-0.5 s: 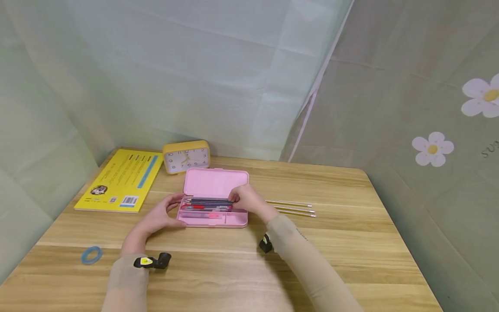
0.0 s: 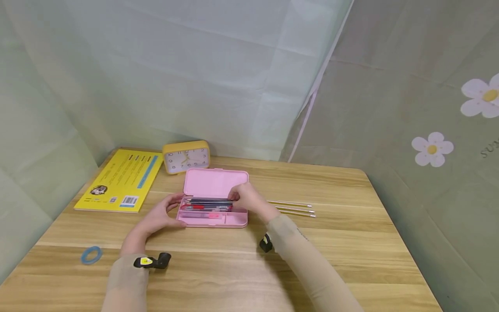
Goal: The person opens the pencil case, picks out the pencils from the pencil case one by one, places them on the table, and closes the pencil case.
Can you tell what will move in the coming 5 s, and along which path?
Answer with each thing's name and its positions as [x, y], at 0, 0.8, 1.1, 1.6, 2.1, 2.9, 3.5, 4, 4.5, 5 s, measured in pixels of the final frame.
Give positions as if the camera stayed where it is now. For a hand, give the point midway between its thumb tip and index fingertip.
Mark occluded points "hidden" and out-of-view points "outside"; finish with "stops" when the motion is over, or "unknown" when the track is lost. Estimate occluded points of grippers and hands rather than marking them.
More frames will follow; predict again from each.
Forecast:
dark blue pencil: [216, 199] [216, 199] [217, 199] [231, 192] [255, 195] [285, 210] [284, 215] stops
right hand: [223, 203] [222, 201] [225, 200] [241, 195] [265, 197] [291, 213] [294, 217] stops

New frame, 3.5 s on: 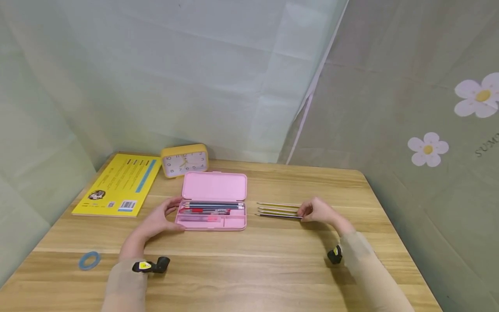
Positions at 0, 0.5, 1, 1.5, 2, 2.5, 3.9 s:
right hand: [292, 219] [293, 221] [293, 222] [294, 221] [294, 221] [293, 217] [227, 200]

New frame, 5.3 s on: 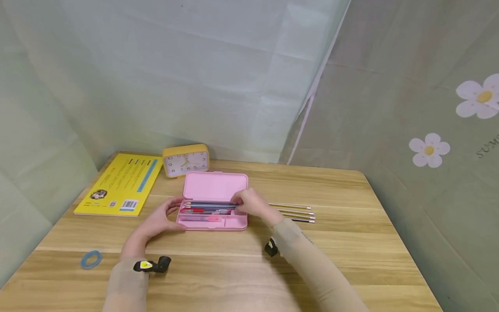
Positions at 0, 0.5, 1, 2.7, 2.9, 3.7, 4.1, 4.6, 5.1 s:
dark blue pencil: [215, 205] [215, 205] [215, 206] [215, 205] [215, 205] [226, 197] [248, 192] [275, 201] [282, 215]
right hand: [225, 207] [223, 208] [221, 207] [222, 206] [222, 206] [237, 200] [260, 195] [284, 205] [291, 216]

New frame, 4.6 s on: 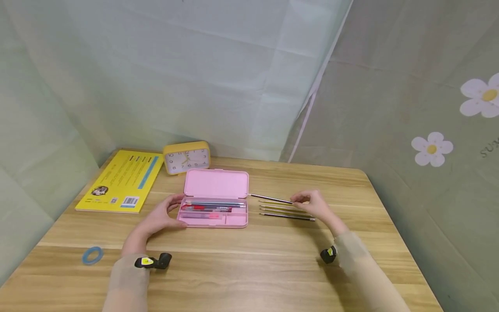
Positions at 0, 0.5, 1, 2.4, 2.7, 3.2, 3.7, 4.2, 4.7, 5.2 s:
dark blue pencil: [275, 199] [282, 213] [283, 218] [287, 220] stops
right hand: [284, 203] [292, 214] [294, 219] [295, 223] [295, 222] [285, 209] [261, 187] [233, 188] [225, 200] [223, 206]

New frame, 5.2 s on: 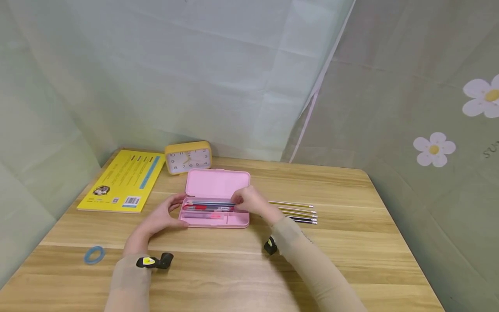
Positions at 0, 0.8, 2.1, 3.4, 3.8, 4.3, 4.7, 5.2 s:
silver and blue striped pencil: [218, 205] [218, 204] [217, 204] [218, 202] [218, 203] [220, 199] [233, 192] [258, 197]
right hand: [225, 206] [225, 207] [225, 205] [225, 206] [225, 204] [232, 199] [244, 196] [269, 201]

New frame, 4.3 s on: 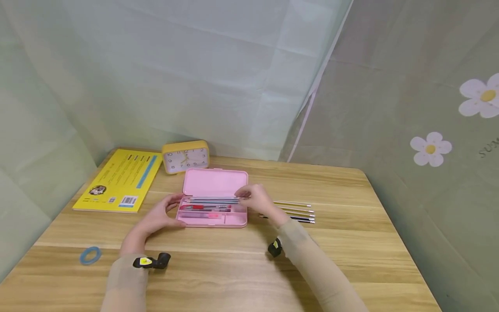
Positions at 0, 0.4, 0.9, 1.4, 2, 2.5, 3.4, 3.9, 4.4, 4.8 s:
silver and blue striped pencil: [218, 198] [230, 191] [256, 196] [281, 203] [285, 215] [284, 219] [286, 224] stops
right hand: [229, 199] [242, 195] [267, 200] [290, 206] [296, 219] [295, 222] stops

